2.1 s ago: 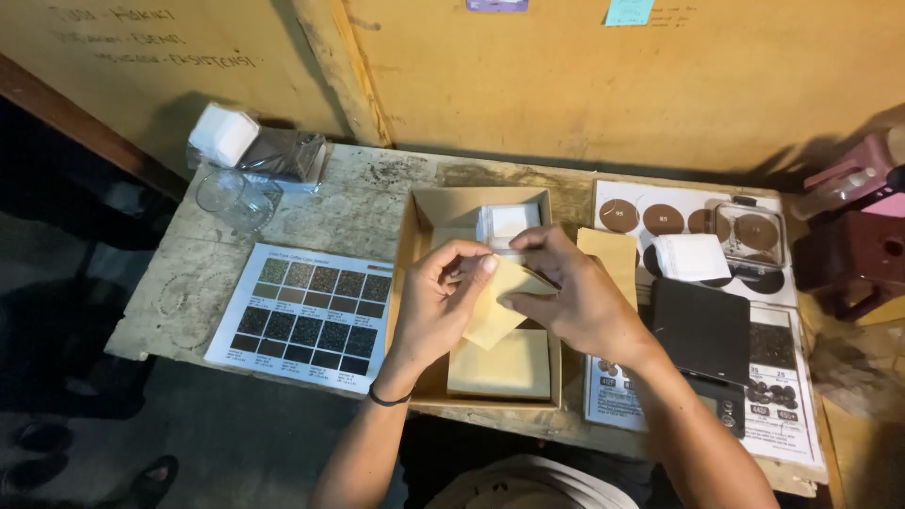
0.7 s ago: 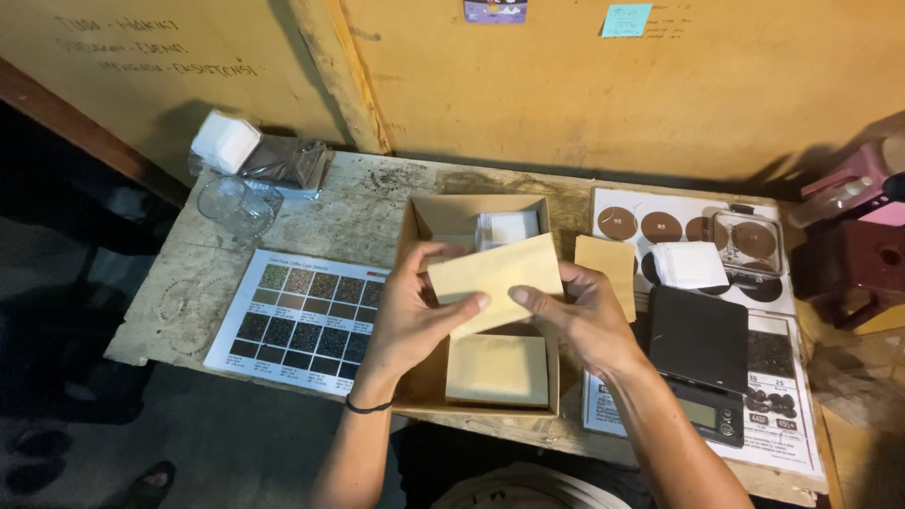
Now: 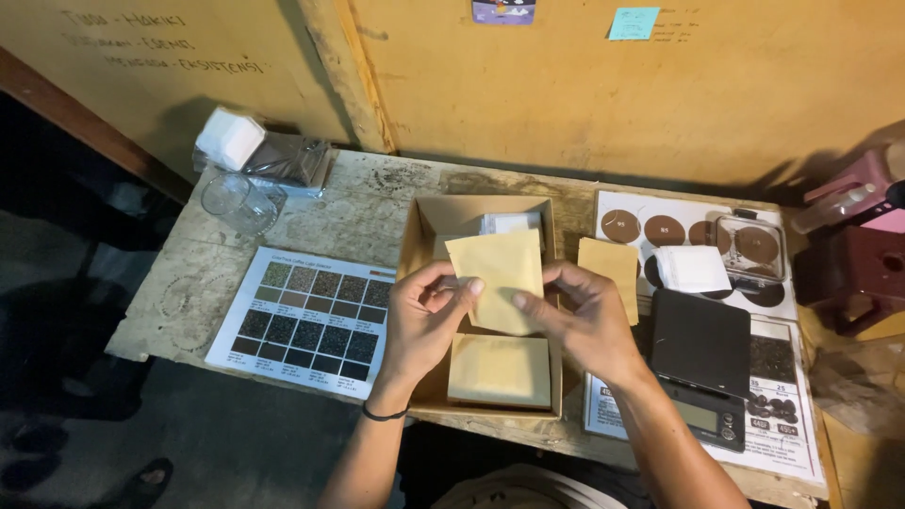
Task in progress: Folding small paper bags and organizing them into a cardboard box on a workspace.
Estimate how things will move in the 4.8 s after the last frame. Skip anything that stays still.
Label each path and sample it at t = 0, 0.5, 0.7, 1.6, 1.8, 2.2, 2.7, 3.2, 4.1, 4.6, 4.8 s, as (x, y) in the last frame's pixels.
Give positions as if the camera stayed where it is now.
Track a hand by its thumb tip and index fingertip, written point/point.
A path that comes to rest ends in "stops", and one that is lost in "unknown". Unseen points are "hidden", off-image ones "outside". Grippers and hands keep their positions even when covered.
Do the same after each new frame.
tan paper bag: (499, 280) (512, 284) (518, 275) (511, 243) (512, 254) (514, 255) (504, 261) (493, 284) (499, 342) (497, 370) (497, 366)
left hand: (483, 285)/(479, 281) (493, 301)/(483, 301) (501, 308)/(493, 308) (498, 302)/(493, 302) (505, 302)/(497, 301) (508, 310)/(497, 306) (497, 310)/(486, 317) (500, 304)/(494, 294) (481, 328)/(479, 285) (482, 385)/(486, 341) (483, 395)/(486, 344)
right hand: (509, 301)/(519, 291) (509, 291)/(517, 279) (517, 274)/(524, 268) (503, 296)/(507, 280) (499, 310)/(506, 280) (508, 312)/(519, 296) (512, 309)/(520, 308) (502, 302)/(503, 299) (500, 333)/(494, 310) (504, 389)/(501, 348) (507, 390)/(505, 348)

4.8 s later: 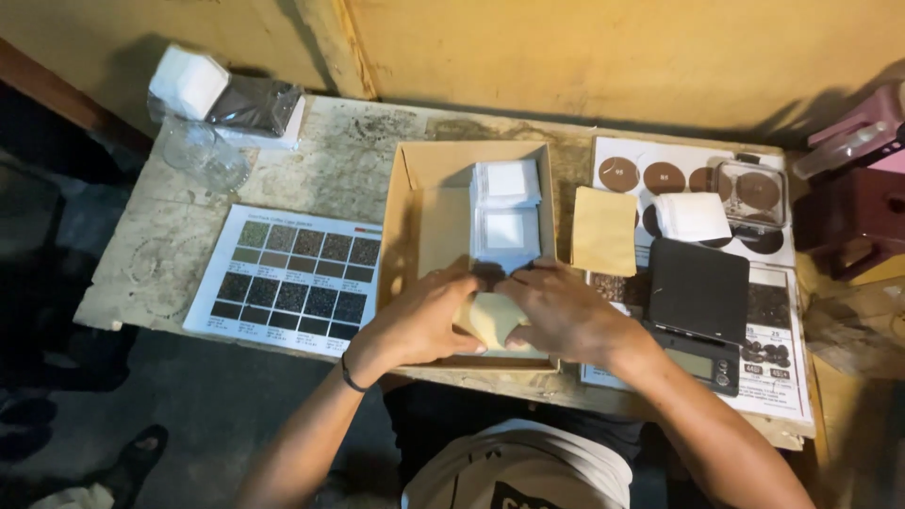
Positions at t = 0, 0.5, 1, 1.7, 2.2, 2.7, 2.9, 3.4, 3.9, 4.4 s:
tan paper bag: (604, 230) (604, 230) (608, 221) (604, 226) (573, 206) (510, 216) (493, 223) (487, 224) (493, 228) (502, 235)
left hand: (480, 349)/(482, 297) (499, 345)/(502, 294) (517, 253)/(513, 247) (524, 260)/(521, 257) (538, 249)/(532, 239) (494, 238)/(480, 255) (529, 259)/(510, 239) (525, 262)/(511, 251) (533, 280)/(508, 257) (532, 271)/(515, 256)
right hand: (506, 343)/(502, 300) (523, 333)/(516, 303) (576, 235)/(600, 227) (600, 238)/(601, 241) (606, 210)/(594, 217) (508, 272)/(514, 247) (517, 264)/(514, 239) (514, 277)/(508, 253) (525, 280)/(516, 259) (524, 276)/(517, 257)

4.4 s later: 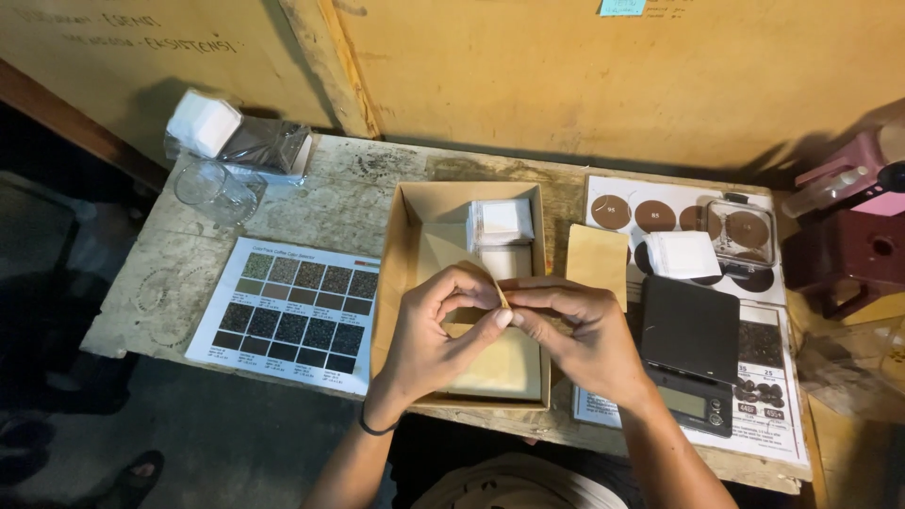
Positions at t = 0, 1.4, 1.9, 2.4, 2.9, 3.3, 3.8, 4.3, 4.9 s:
tan paper bag: (489, 279) (505, 283) (502, 271) (507, 265) (506, 275) (507, 273) (487, 261) (454, 274) (438, 282)
left hand: (516, 315)/(501, 299) (507, 295)/(503, 303) (438, 275)/(442, 273) (437, 265)/(447, 270) (442, 262)/(458, 272) (438, 262)/(456, 277) (432, 260)/(413, 209) (454, 258)/(469, 216) (435, 263)/(464, 240)
right hand: (511, 318)/(504, 299) (515, 300)/(523, 290) (545, 283)/(547, 274) (550, 284)/(554, 269) (554, 288)/(546, 272) (562, 285)/(548, 285) (520, 348)/(518, 284) (461, 386)/(472, 324) (446, 401)/(461, 328)

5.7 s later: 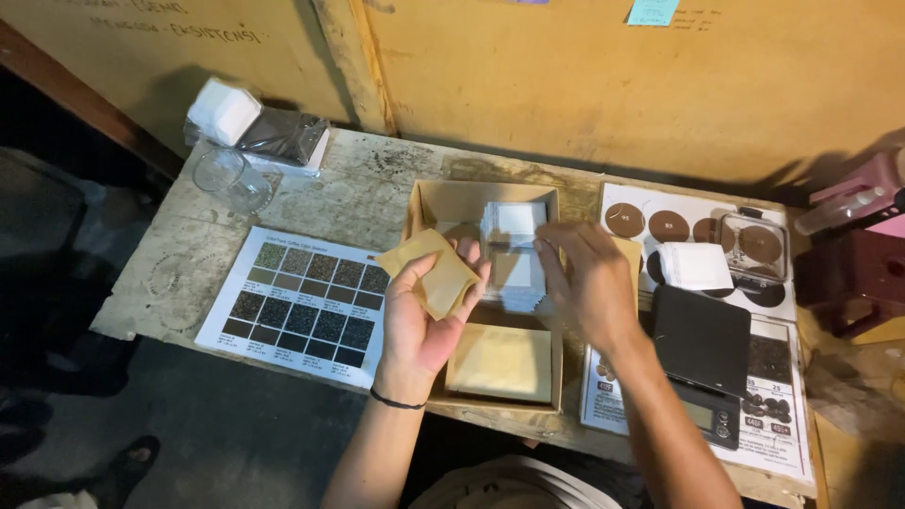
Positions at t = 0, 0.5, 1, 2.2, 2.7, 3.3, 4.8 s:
tan paper bag: (430, 273) (430, 264) (432, 262) (432, 254) (427, 254) (489, 229) (491, 251)
white filter sachet: (515, 222) (515, 222) (509, 226) (524, 241) (504, 237) (517, 241) (517, 241)
left hand: (437, 254)/(452, 240) (430, 246)/(453, 233) (432, 243)/(457, 232) (438, 245)/(458, 223) (443, 233)/(437, 229) (481, 274)/(450, 260) (500, 300)/(491, 274)
right hand: (535, 244)/(534, 240) (519, 248)/(517, 223) (521, 232)/(514, 213) (526, 241)/(532, 216) (504, 239)/(495, 266) (523, 259)/(534, 270) (508, 313)/(502, 285)

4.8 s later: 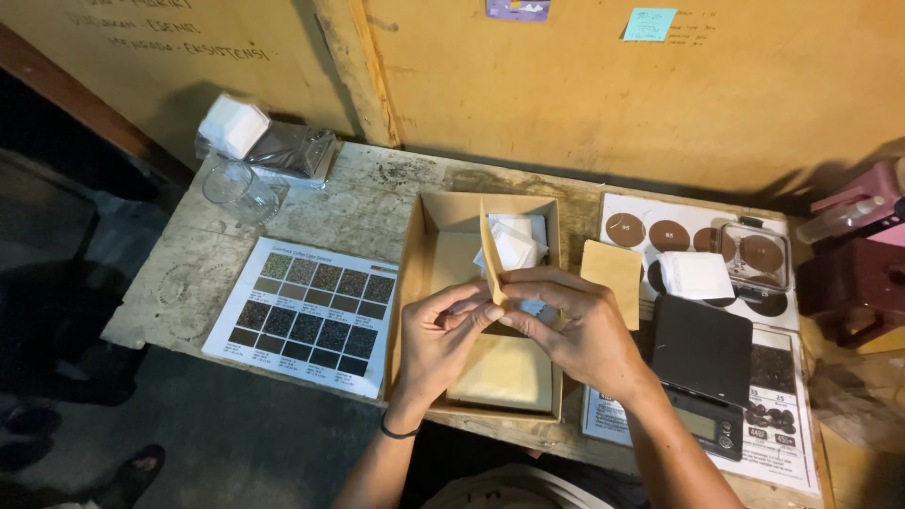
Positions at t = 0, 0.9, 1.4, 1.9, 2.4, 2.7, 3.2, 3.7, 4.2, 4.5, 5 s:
tan paper bag: (489, 259) (484, 289) (491, 307) (499, 310) (497, 273) (505, 252) (496, 262) (496, 263) (491, 259) (477, 262) (479, 257)
left hand: (499, 307)/(490, 281) (483, 291)/(469, 255) (504, 312)/(514, 308) (505, 306)/(511, 301) (477, 266)/(459, 259) (502, 295)/(500, 293) (503, 304)/(500, 290) (502, 305)/(498, 291) (499, 305)/(498, 308) (499, 309)/(494, 310) (506, 308)/(500, 313)
right hand: (506, 319)/(500, 291) (514, 302)/(507, 298) (519, 320)/(519, 319) (523, 319)/(527, 307) (530, 293)/(529, 289) (507, 310)/(511, 297) (511, 307)/(515, 294) (515, 308)/(512, 299) (511, 307)/(511, 300) (517, 312)/(512, 294) (525, 339)/(511, 297)

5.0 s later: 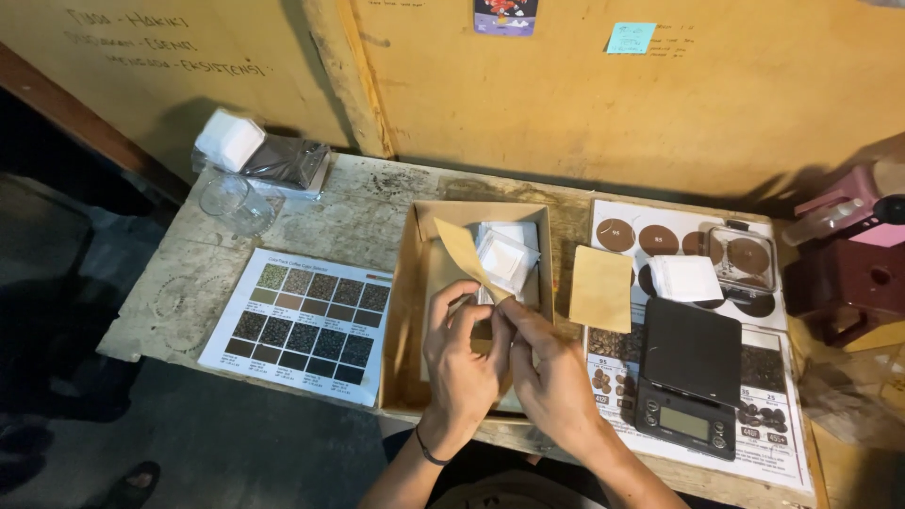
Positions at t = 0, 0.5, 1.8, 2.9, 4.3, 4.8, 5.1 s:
tan paper bag: (471, 262) (478, 260) (463, 291) (465, 298) (445, 293) stops
left hand: (498, 311)/(492, 316) (498, 318)/(495, 318) (430, 264)/(466, 245) (408, 263)/(447, 244) (458, 282)/(467, 274) stops
right hand: (518, 341)/(504, 300) (520, 354)/(507, 300) (494, 355)/(494, 338) (491, 370)/(482, 355) (470, 382)/(465, 336) (476, 361)/(462, 326) (482, 352)/(462, 327)

